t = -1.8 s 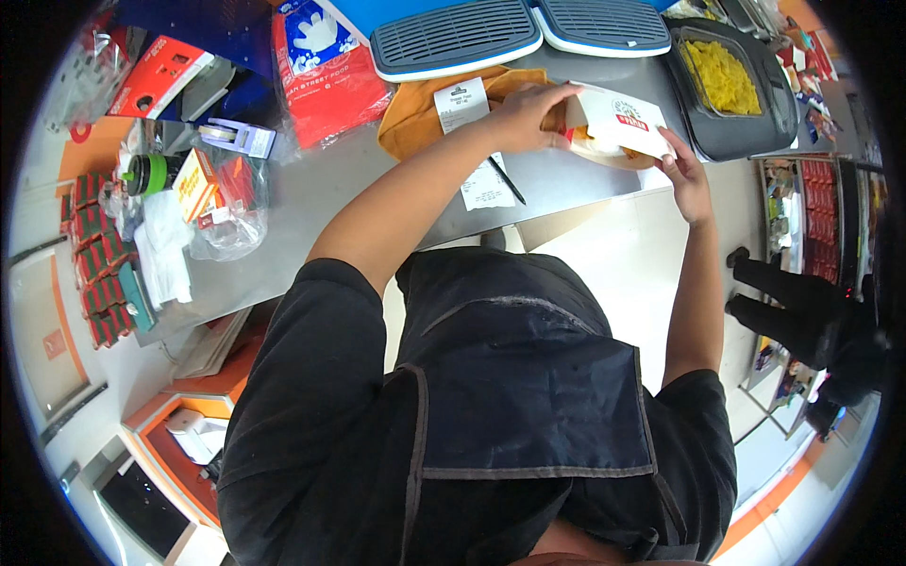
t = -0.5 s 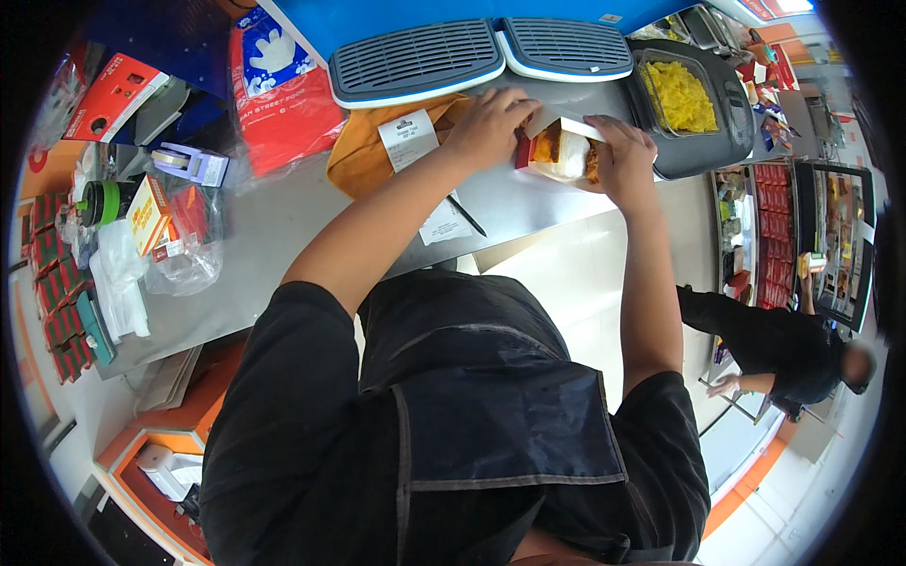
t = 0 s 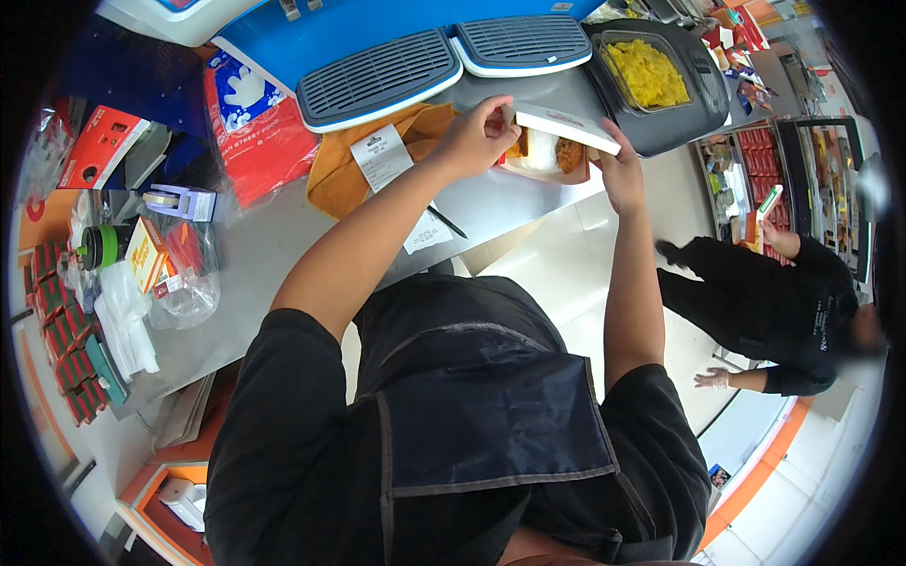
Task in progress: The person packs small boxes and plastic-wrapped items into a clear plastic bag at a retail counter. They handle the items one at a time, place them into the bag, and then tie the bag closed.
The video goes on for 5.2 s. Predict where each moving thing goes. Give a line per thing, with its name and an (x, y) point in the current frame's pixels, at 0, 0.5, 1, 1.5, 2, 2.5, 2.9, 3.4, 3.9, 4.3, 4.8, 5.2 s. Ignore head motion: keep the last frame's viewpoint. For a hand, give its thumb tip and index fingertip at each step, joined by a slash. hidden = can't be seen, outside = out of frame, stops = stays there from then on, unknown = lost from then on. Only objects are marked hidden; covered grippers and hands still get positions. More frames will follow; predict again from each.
white rectangular meal box with red logo: (555, 146) (548, 146) (514, 152) (540, 158) (463, 220) (238, 263) stops
small square snack box with yellow lettering: hidden (649, 155) (649, 155) (649, 155) (590, 151) (265, 307) (199, 367) (254, 325) (287, 323) (288, 331) (279, 328) (279, 326)
left hand: (514, 137)/(508, 102) (504, 163)/(515, 125) (470, 178)/(475, 156) (498, 193)/(540, 137) (440, 280)/(458, 187) (294, 261)/(246, 215) (298, 215)/(261, 174) (309, 274)/(316, 255) (378, 283)/(306, 282) (378, 273)/(310, 277) (366, 278)/(307, 269) (344, 278)/(286, 280)
right hand: (597, 143)/(600, 124) (584, 188)/(586, 145) (537, 195)/(541, 174) (620, 153)/(628, 154) (615, 168)/(608, 161) (409, 228)/(405, 221) (313, 213)/(322, 158) (393, 249)/(369, 245) (375, 273)/(338, 245) (375, 266)/(323, 243) (364, 287)/(323, 243) (365, 291)/(329, 254)

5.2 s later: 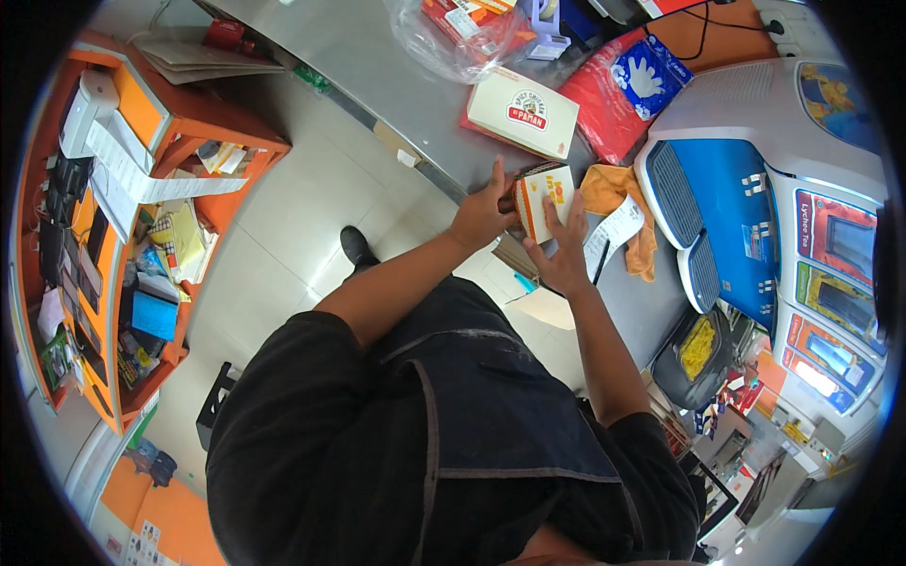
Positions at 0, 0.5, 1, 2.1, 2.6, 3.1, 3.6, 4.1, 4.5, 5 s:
white rectangular meal box with red logo: (521, 115) (521, 115) (521, 115) (521, 115) (521, 115) (521, 115) (521, 115) (521, 115) (547, 118) (581, 130)
small square snack box with yellow lettering: (545, 202) (540, 200) (398, 162) (341, 24) outside outside (345, 5) stops
left hand: (518, 214)/(493, 154) (513, 223)/(499, 187) (383, 153)/(381, 152) (334, 9)/(337, 26) outside outside (352, 13)/outside (463, 144)/(470, 69) (494, 146)/(544, 116) (488, 150)/(539, 126)
right hand: (526, 242)/(548, 199) (522, 236)/(535, 197) (433, 208)/(393, 174) (573, 48)/(563, 49) (577, 60)/(579, 65) outside/(392, 2) (565, 53)/(570, 53) (555, 62)/(547, 64) (570, 100)/(568, 109) (511, 153)/(535, 170)

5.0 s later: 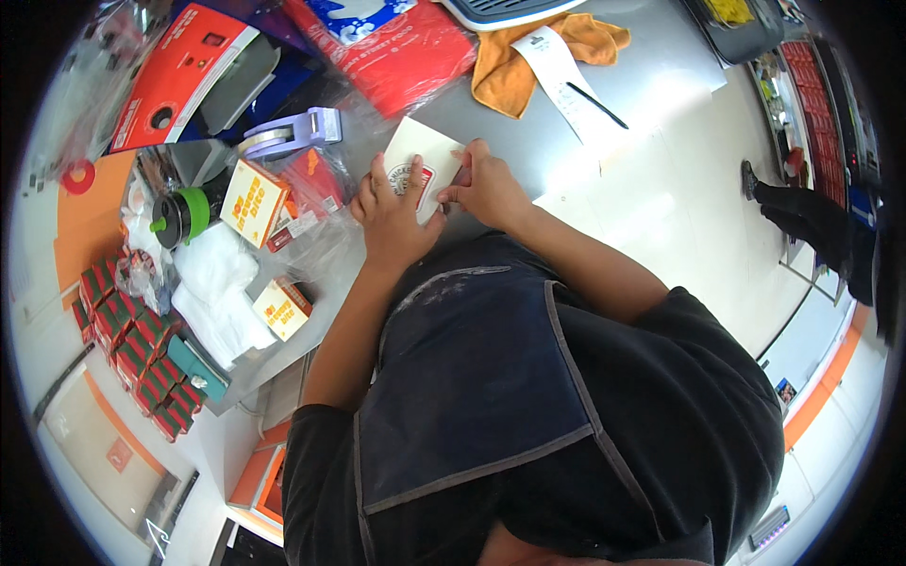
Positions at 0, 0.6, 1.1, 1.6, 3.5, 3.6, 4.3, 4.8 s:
white rectangular meal box with red logo: (423, 167) (416, 189) (416, 189) (394, 200) (413, 225) (402, 230) hidden hidden
white paper receipt: (563, 82) (563, 82) (486, 146) (445, 201) (433, 192) (423, 195) hidden hidden
black pen: (597, 105) (593, 102) (580, 87) stops
clear plastic bag: hidden hidden hidden hidden hidden hidden (225, 271) (201, 313)
left hand: (437, 211)/(417, 157) (513, 129)/(488, 105) (450, 142)/(427, 149) (426, 193)/(399, 174) (436, 208)/(427, 201) (432, 220)/(425, 212) (235, 295)/(220, 291) (235, 297)/(216, 283)
right hand: (443, 194)/(466, 164) (597, 112)/(600, 96) (572, 95)/(575, 84) (464, 191)/(448, 156) (373, 143)/(365, 128) (367, 139)/(359, 125) (230, 271)/(225, 271) (145, 337)/(148, 330)

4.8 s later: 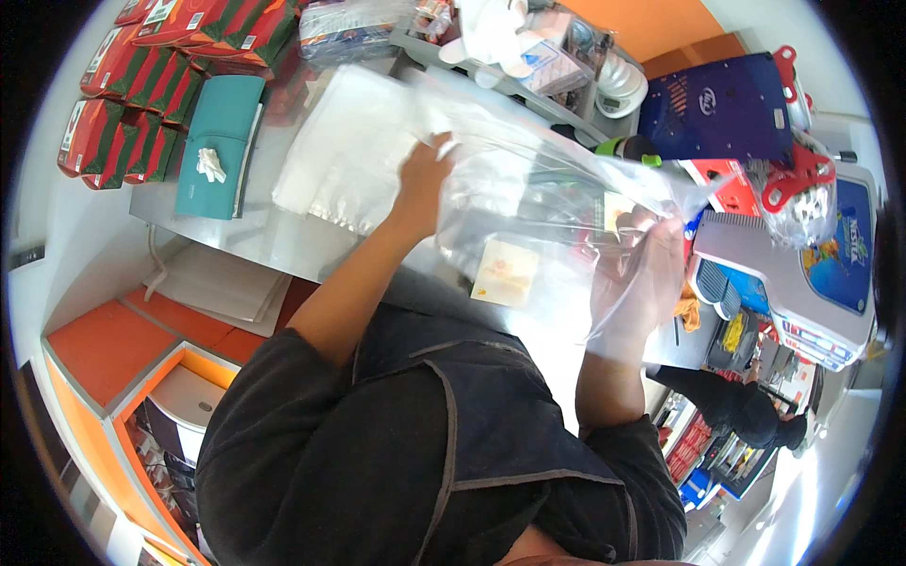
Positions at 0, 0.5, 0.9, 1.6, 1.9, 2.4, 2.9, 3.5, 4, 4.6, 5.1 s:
clear plastic bag: (552, 212) (548, 310) (539, 348) (450, 425) (403, 453) (321, 517) (319, 533) (330, 501) (337, 503) (319, 502) (317, 502)
left hand: (466, 200)/(466, 162) (470, 317)/(486, 290) (498, 335)/(495, 342) (464, 438)/(458, 425) (428, 465)/(417, 459) (325, 528)/(332, 520) (325, 544)/(309, 534) (227, 508)/(228, 508) (214, 499)/(204, 503) (279, 532)/(260, 533) (294, 535)/(275, 541)
right hand: (668, 221)/(654, 209) (628, 294)/(620, 292) (587, 357)/(593, 337) (473, 431)/(464, 420) (429, 458)/(423, 445) (330, 515)/(325, 511) (291, 523)/(284, 515) (318, 521)/(314, 517) (327, 520)/(322, 517) (304, 520)/(297, 515) (301, 519)/(294, 513)

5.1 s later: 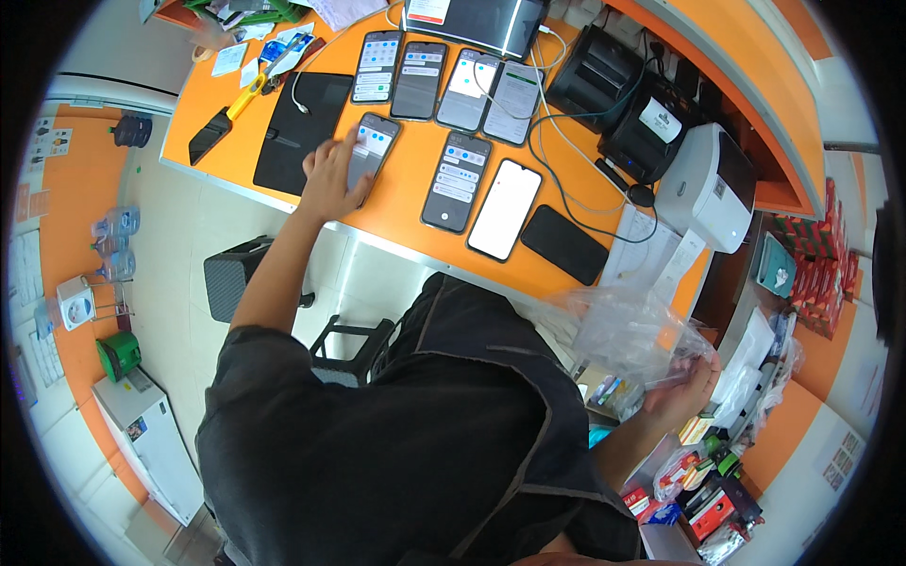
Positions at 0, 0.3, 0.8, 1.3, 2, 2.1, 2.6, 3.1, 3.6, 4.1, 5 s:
clear plastic bag: (633, 334) (627, 336) (618, 341) (614, 341) (612, 324) (611, 318) (607, 307) (607, 305) (606, 310) (605, 307) (605, 317)
left hand: (366, 174)/(353, 126) (436, 92)/(424, 41) (431, 119)/(447, 69) (408, 197)/(436, 143) (356, 187)/(346, 145) (371, 165)/(360, 121) (342, 95)/(324, 67) (357, 83)/(366, 41) (345, 100)/(352, 51) (353, 93)/(360, 47) (395, 103)/(398, 54)
right hand: (707, 358)/(709, 350) (702, 356)/(703, 347) (695, 373)/(694, 366) (695, 367)/(694, 360) (699, 336)/(699, 330) (699, 330)/(699, 324) (696, 318)/(695, 314) (695, 321)/(695, 316) (692, 328)/(692, 322) (689, 325)/(687, 321) (689, 342)/(688, 337)

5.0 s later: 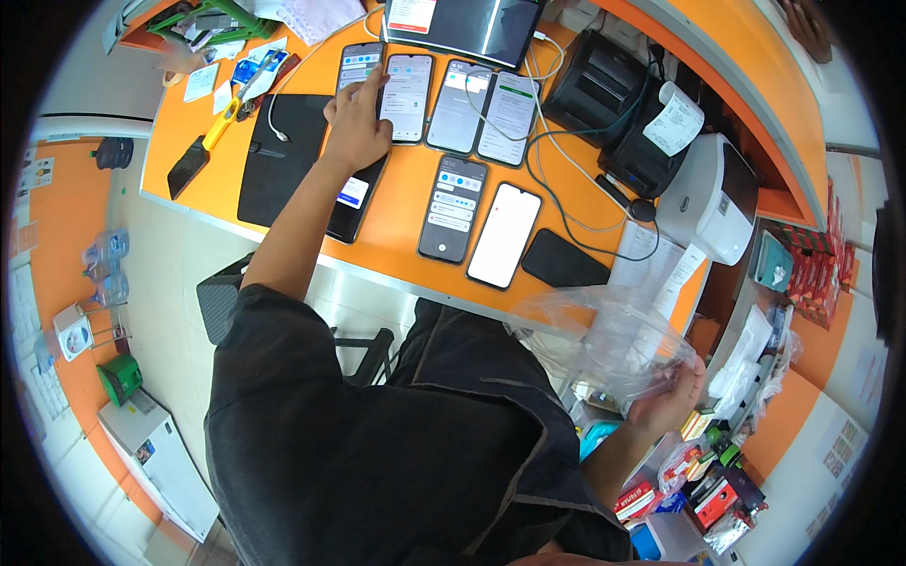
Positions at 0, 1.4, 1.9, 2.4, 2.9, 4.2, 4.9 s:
clear plastic bag: (609, 340) (594, 326) (628, 371) (669, 377) (609, 387) (664, 445) (642, 427)
left hand: (380, 123)/(380, 70) (500, 278)/(491, 218) (615, 364)/(654, 355) (638, 347)/(667, 336) (612, 350)/(618, 356) (705, 399)/(692, 397) (679, 420)/(679, 407)
right hand: (691, 363)/(690, 358) (665, 347)/(668, 341) (612, 391)/(631, 370) (665, 444)/(684, 436) (659, 423)/(664, 412) (651, 474)/(657, 466) (637, 486)/(642, 486)

